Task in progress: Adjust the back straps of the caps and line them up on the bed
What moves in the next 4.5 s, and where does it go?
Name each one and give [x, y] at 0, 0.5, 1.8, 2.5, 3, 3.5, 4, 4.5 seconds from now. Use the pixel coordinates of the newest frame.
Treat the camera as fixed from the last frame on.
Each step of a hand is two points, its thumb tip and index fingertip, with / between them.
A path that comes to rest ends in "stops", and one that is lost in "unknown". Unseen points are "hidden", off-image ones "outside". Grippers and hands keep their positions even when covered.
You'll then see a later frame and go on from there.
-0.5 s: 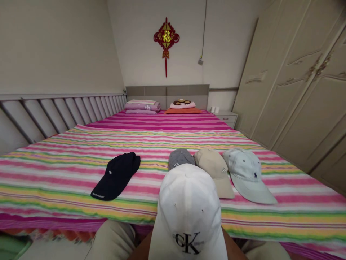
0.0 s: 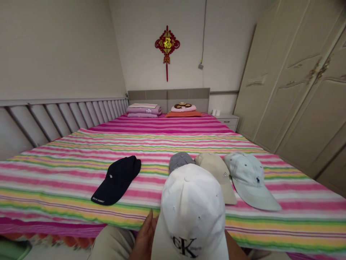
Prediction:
white CK cap: hidden [144, 200] [152, 174] stops

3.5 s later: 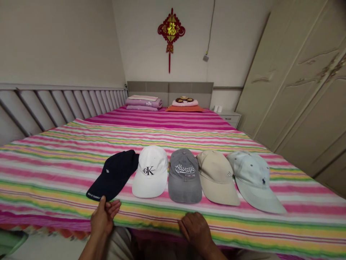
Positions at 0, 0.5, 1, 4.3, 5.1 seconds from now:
dark navy cap: [114, 174] [116, 174] [116, 174] outside outside
left hand: [107, 197]/[108, 205] [106, 196]/[109, 203] [99, 194]/[99, 198] [172, 193]/[181, 201] [190, 220]/[190, 214]
right hand: [181, 218]/[184, 226] [182, 220]/[184, 227] [182, 220]/[184, 228] [259, 242]/[249, 225] [271, 259]/[250, 255]

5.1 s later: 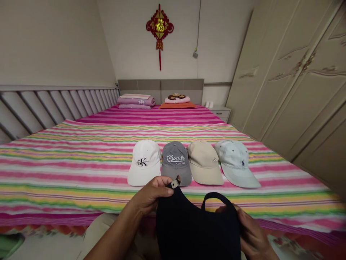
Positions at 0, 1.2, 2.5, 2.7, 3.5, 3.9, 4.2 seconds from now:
dark navy cap: [197, 227] [199, 236] [196, 239] [196, 240] [196, 241] stops
left hand: [174, 192]/[175, 189] [185, 193]/[184, 187] [184, 203]/[183, 188] [185, 204]/[184, 189] [187, 202]/[185, 191] stops
right hand: [236, 213]/[223, 215] [212, 185]/[208, 195] [194, 189]/[199, 198] [194, 190]/[200, 198] [193, 197]/[196, 201] [190, 196]/[195, 201] [192, 191]/[193, 198]

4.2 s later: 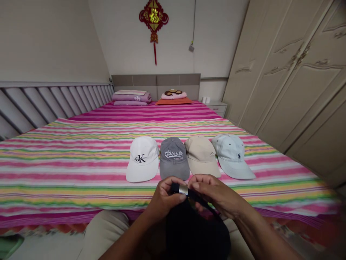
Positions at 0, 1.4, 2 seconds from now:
left hand: [187, 196]/[184, 187] [184, 191]/[188, 190] [175, 192]/[176, 192]
right hand: [190, 185]/[191, 192] [193, 193]/[196, 188] [193, 184]/[190, 189]

